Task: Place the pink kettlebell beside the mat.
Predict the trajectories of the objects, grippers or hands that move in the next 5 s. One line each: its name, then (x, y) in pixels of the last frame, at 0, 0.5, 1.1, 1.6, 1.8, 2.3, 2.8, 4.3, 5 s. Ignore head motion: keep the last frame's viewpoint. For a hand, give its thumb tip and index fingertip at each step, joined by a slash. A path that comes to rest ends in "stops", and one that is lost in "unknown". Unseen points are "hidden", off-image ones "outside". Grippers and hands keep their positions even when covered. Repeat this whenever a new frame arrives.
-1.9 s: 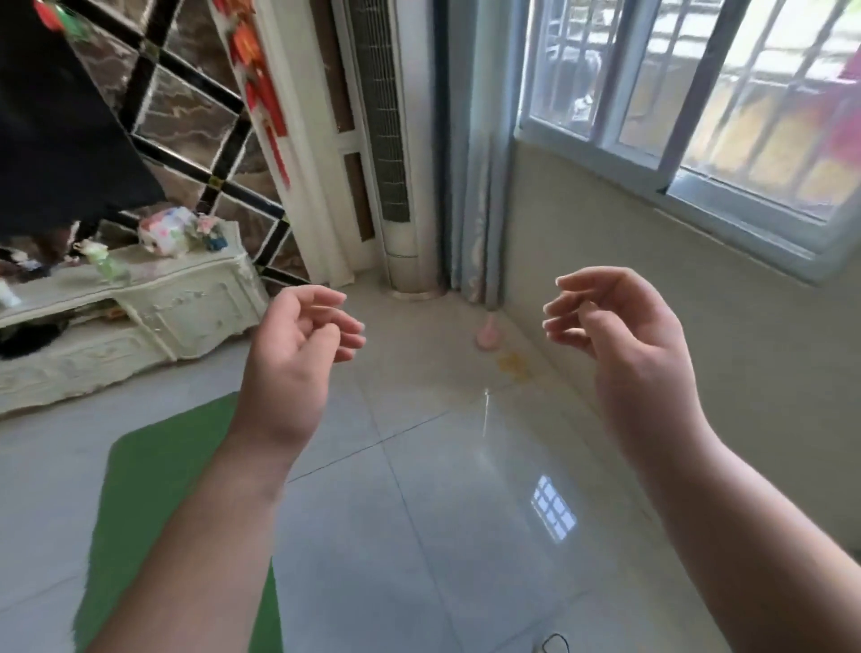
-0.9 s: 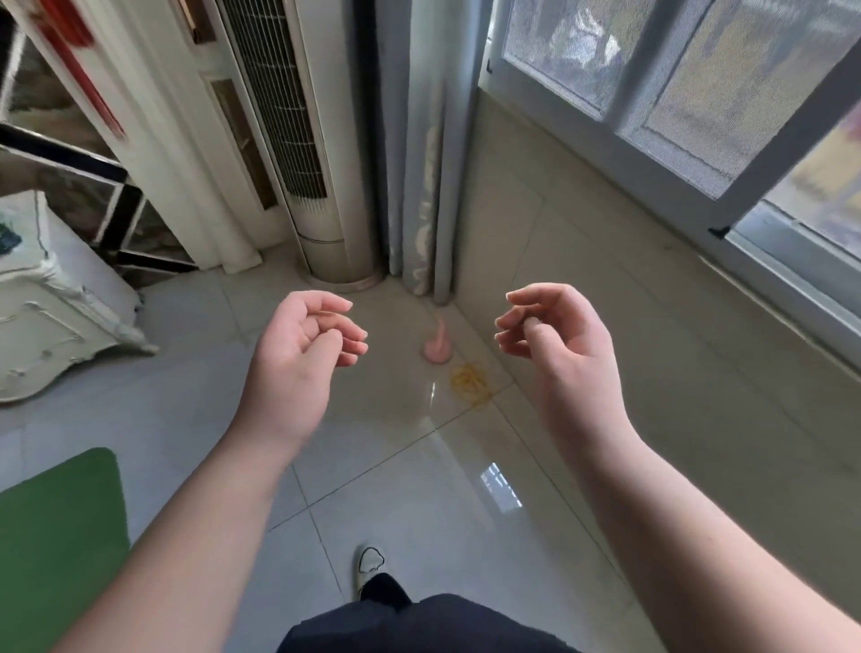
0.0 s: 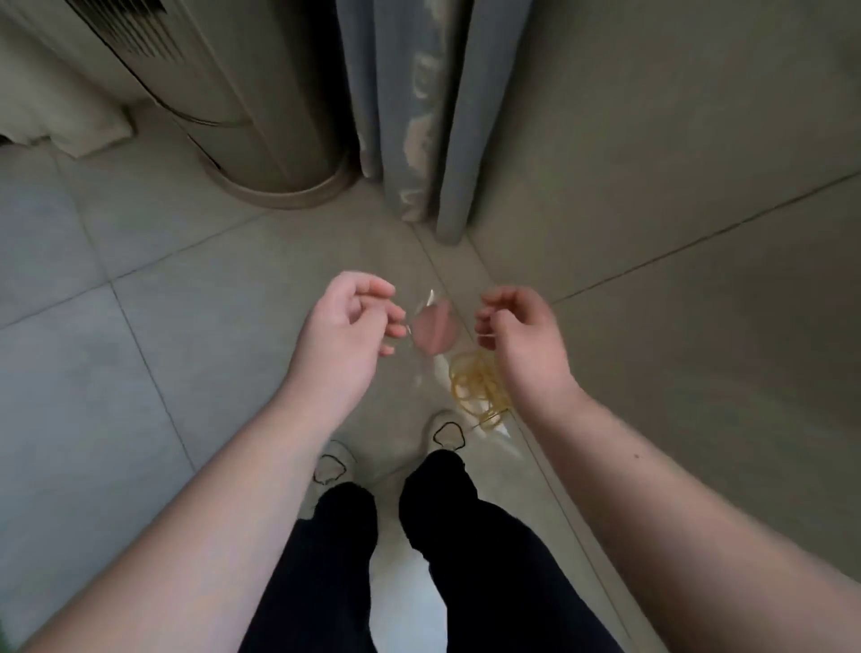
pink kettlebell: (436, 327) (439, 325) (430, 326) (272, 326) (94, 416) outside outside outside outside
left hand: (373, 307)/(390, 295) (430, 325)/(433, 322) (430, 341)/(435, 337) (243, 375)/(261, 341) outside/(23, 469) outside outside outside outside
right hand: (498, 322)/(482, 304) (450, 310)/(451, 311) (440, 308)/(432, 317) (252, 256)/(244, 285) outside/(7, 396) outside outside outside outside

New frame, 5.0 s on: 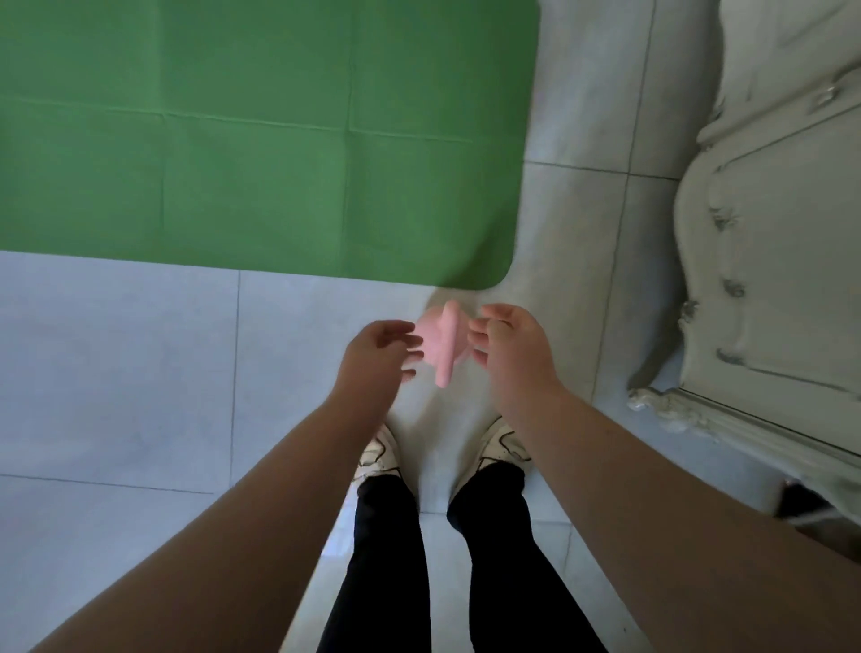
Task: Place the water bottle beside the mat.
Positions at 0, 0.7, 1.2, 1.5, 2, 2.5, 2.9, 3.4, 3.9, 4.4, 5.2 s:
water bottle with white and yellow lid: outside outside outside outside outside outside outside outside (261, 345) (350, 316) (353, 316)

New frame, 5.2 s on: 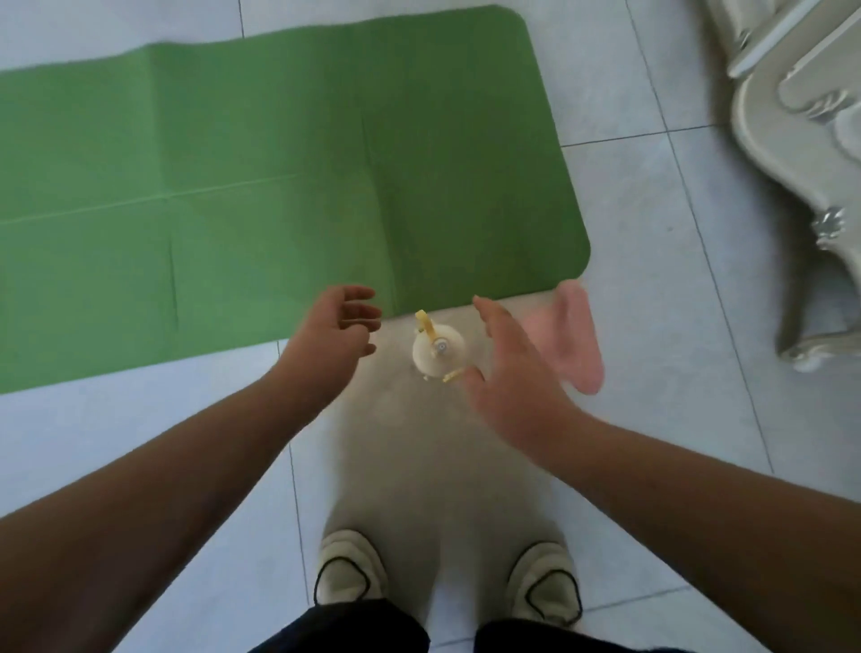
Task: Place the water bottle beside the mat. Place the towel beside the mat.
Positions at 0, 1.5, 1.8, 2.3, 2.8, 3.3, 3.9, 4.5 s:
folded pink striped towel: outside outside outside outside hidden hidden (294, 360) (324, 379)

